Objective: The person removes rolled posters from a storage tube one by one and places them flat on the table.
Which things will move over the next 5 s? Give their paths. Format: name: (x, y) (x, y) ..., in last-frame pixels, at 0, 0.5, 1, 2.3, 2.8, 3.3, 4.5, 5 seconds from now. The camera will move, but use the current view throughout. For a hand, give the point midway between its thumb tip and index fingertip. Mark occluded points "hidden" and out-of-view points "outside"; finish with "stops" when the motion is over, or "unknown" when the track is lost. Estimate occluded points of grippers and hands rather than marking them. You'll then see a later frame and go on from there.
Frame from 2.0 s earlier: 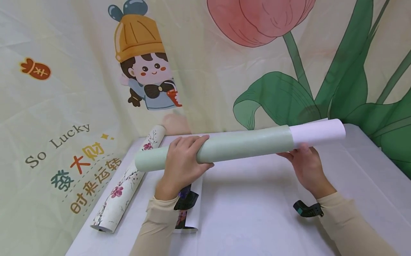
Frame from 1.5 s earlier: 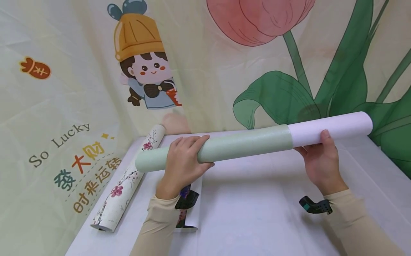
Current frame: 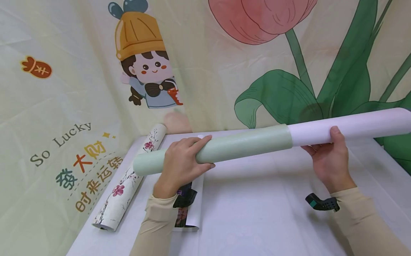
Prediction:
pale green storage tube: (214, 149) (208, 148) (204, 148) (165, 137) (158, 141) (155, 149) (157, 164) (157, 167)
World Champions poster with white back: (347, 127) (350, 132) (349, 133) (341, 135) (337, 135) (333, 136) stops
left hand: (202, 150) (197, 149) (195, 148) (160, 135) (149, 138) (146, 146) (150, 160) (151, 165)
right hand: (315, 125) (327, 125) (328, 127) (316, 130) (313, 131) (311, 131) stops

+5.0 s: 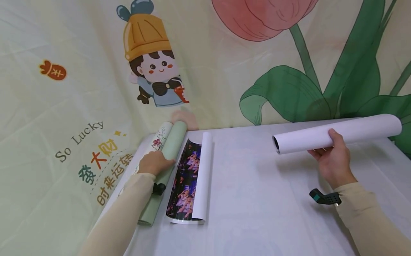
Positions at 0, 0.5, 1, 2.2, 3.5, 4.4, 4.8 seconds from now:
pale green storage tube: (165, 164) (164, 164) (164, 164) (158, 167) stops
World Champions poster with white back: (339, 133) (339, 134) (334, 134) (313, 144) (295, 153) (290, 149) (278, 157)
left hand: (159, 162) (157, 158) (156, 157) (202, 140) (258, 174) (257, 171) (251, 169)
right hand: (317, 129) (315, 130) (311, 131) (296, 140) (278, 148) (279, 147) (270, 150)

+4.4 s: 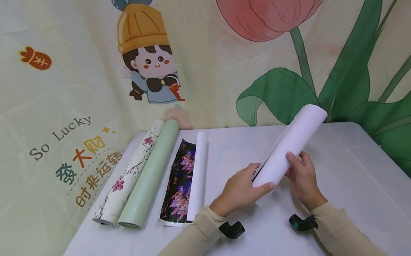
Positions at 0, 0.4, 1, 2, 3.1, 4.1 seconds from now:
World Champions poster with white back: (289, 151) (277, 159) (271, 162) (267, 164) (268, 164) (272, 161)
left hand: (256, 172) (250, 171) (245, 173) (238, 170) (237, 155) (235, 154)
right hand: (277, 149) (268, 151) (270, 151) (267, 150) (270, 153) (282, 152)

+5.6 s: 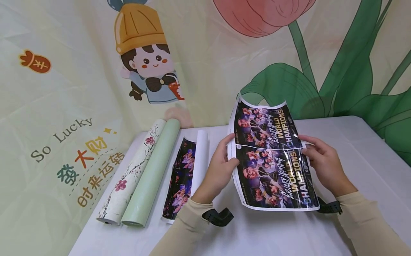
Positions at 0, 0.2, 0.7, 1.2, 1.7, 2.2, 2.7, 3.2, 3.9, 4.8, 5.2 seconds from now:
World Champions poster with white back: (270, 150) (268, 150) (266, 147) (267, 147) (267, 146) (267, 148) (262, 152) (261, 153) (259, 155) (254, 164) (254, 165)
left hand: (224, 145) (222, 144) (218, 141) (221, 144) (221, 143) (220, 143) (214, 137) (214, 140) (212, 137) (202, 131) (204, 131)
right hand: (288, 140) (285, 142) (284, 145) (288, 142) (288, 142) (287, 143) (284, 147) (283, 147) (280, 148) (275, 153) (272, 155)

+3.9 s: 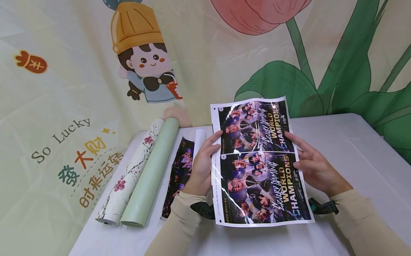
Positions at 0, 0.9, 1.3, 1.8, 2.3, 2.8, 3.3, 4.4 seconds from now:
World Champions poster with white back: (257, 154) (252, 163) (252, 164) (252, 166) (249, 166) (251, 171) (252, 172) (258, 168)
left hand: (210, 136) (200, 131) (202, 131) (201, 132) (202, 132) (202, 133) (206, 132) (212, 135)
right hand: (278, 147) (273, 152) (271, 153) (270, 156) (265, 157) (267, 159) (267, 159) (272, 154)

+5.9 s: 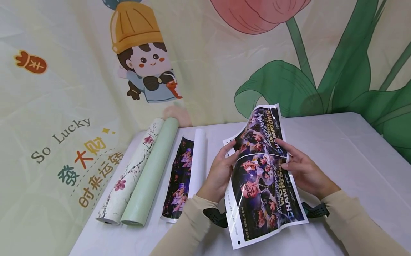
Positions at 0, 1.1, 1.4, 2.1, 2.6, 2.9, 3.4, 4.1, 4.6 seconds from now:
World Champions poster with white back: (261, 160) (262, 149) (259, 146) (260, 137) (263, 135) (268, 136) (274, 147) (267, 143) (263, 146)
left hand: (226, 145) (216, 138) (211, 137) (213, 137) (219, 141) (223, 144) (230, 149) (220, 142) (219, 146)
right hand: (269, 151) (279, 142) (277, 144) (282, 145) (283, 141) (286, 138) (292, 135) (287, 141) (282, 144)

